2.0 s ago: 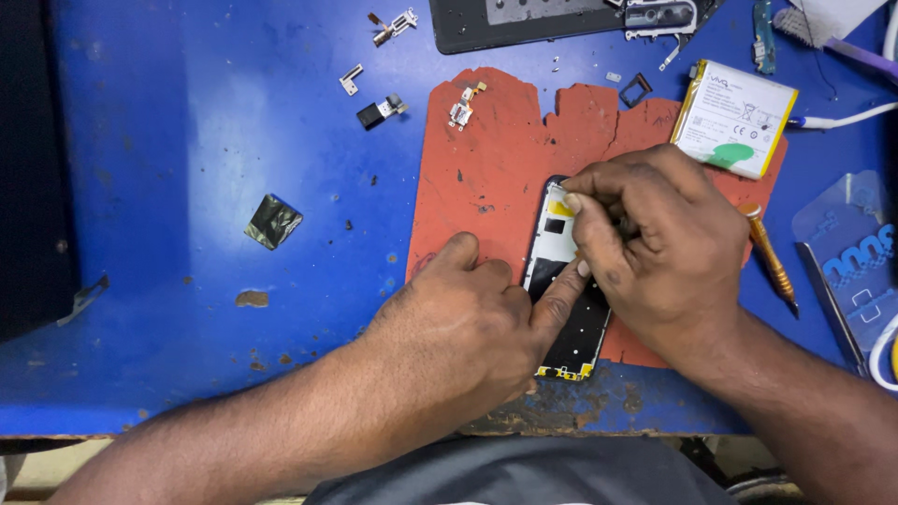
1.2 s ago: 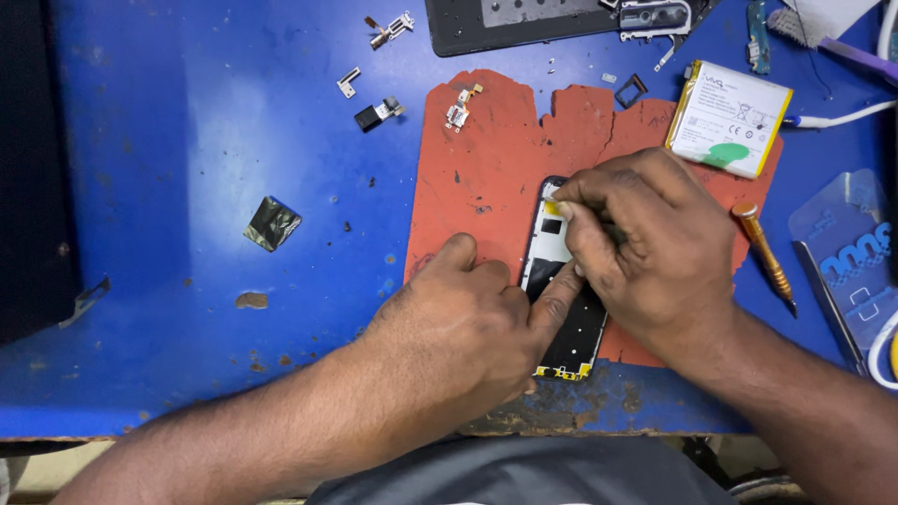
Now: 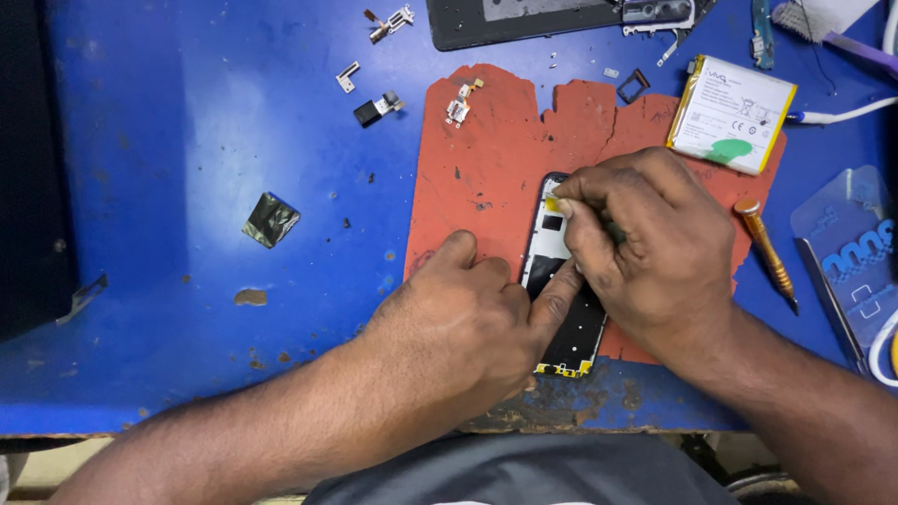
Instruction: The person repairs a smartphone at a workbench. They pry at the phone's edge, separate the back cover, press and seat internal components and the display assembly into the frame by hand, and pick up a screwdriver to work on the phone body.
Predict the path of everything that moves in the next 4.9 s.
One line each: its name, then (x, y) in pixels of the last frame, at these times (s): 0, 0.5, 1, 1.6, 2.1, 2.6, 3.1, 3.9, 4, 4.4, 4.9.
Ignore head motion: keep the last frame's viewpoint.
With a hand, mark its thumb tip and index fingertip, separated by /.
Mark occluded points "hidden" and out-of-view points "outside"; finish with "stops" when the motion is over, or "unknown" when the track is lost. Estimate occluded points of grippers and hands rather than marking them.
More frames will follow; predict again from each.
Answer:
left hand: (515, 339)/(567, 267) (517, 339)/(570, 268) (515, 338)/(569, 268) (518, 338)/(568, 269) (513, 339)/(565, 272) (519, 341)/(565, 274) (514, 337)/(563, 272) (520, 349)/(552, 289) (520, 342)/(560, 280) (514, 354)/(551, 287) (515, 370)/(560, 305)
right hand: (571, 206)/(574, 191) (573, 209)/(574, 194) (575, 211)/(574, 198) (574, 207)/(575, 195) (576, 210)/(576, 195) (572, 210)/(576, 196) (572, 215)/(575, 200) (569, 228)/(571, 215) (569, 222)/(571, 208) (570, 234)/(570, 220) (563, 240)/(567, 228)

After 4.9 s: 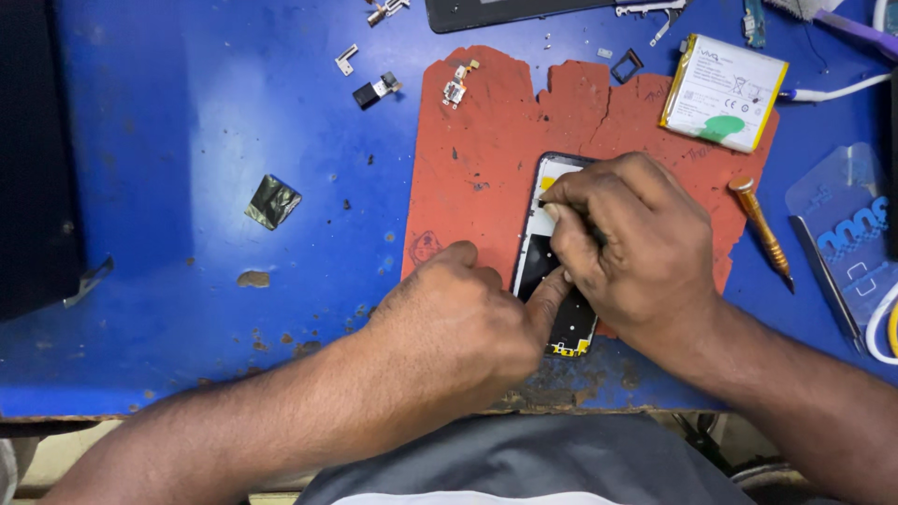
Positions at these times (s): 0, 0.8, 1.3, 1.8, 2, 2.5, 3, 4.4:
left hand: (513, 340)/(557, 276) (512, 343)/(552, 279) (509, 349)/(521, 312) (510, 344)/(555, 277) (511, 343)/(558, 275) (512, 341)/(547, 284) (513, 340)/(543, 289) (507, 358)/(530, 311)
right hand: (558, 211)/(562, 199) (555, 228)/(556, 211) (551, 241)/(552, 228) (560, 229)/(564, 219) (554, 224)/(561, 212) (551, 223)/(557, 210) (552, 227)/(554, 212) (546, 255)/(551, 239)

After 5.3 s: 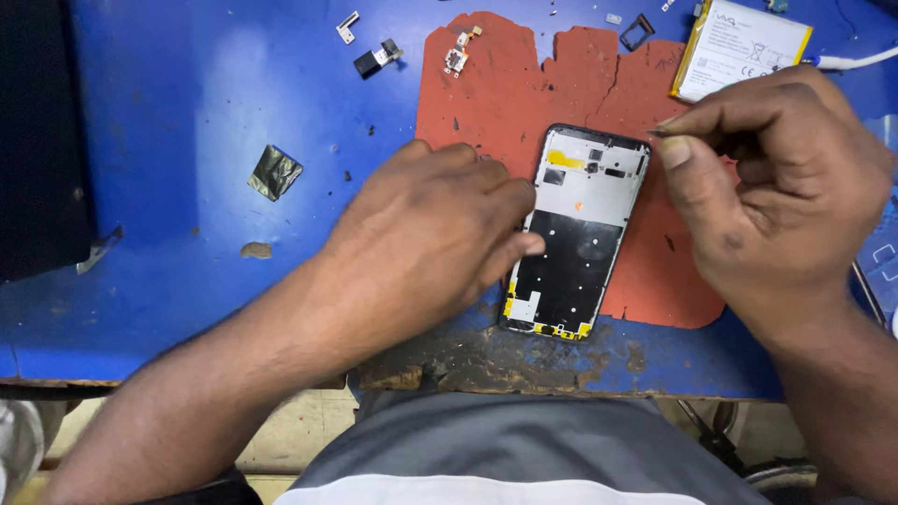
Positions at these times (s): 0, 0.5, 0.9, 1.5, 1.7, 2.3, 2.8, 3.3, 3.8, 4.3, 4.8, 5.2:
opened smartphone frame: (575, 231) (572, 238) (572, 238) (572, 238) (576, 246) (544, 251) (611, 255) (588, 236) (598, 211) stops
small metal blade: (659, 133) (704, 167) (572, 221) (680, 269) (716, 285) (820, 333) (754, 285) (675, 227) hidden hidden hidden hidden
left hand: (533, 249)/(508, 219) (489, 213)/(479, 183) (474, 217)/(470, 178) (500, 289)/(646, 260) (532, 293)/(650, 258) (524, 345)/(574, 226) (621, 322)/(637, 221) (492, 308)/(527, 169) (490, 275)/(476, 147) (484, 267)/(460, 130) (485, 266)/(463, 130) (485, 261)/(458, 122)
right hand: (675, 141)/(689, 133) (703, 186)/(716, 159) (601, 229)/(597, 210) (762, 252)/(774, 251) (799, 295)/(811, 298) (837, 340)/(853, 341) (828, 322)/(849, 326) (690, 236)/(718, 217) (530, 191)/(528, 171) (521, 173)/(523, 157) stops

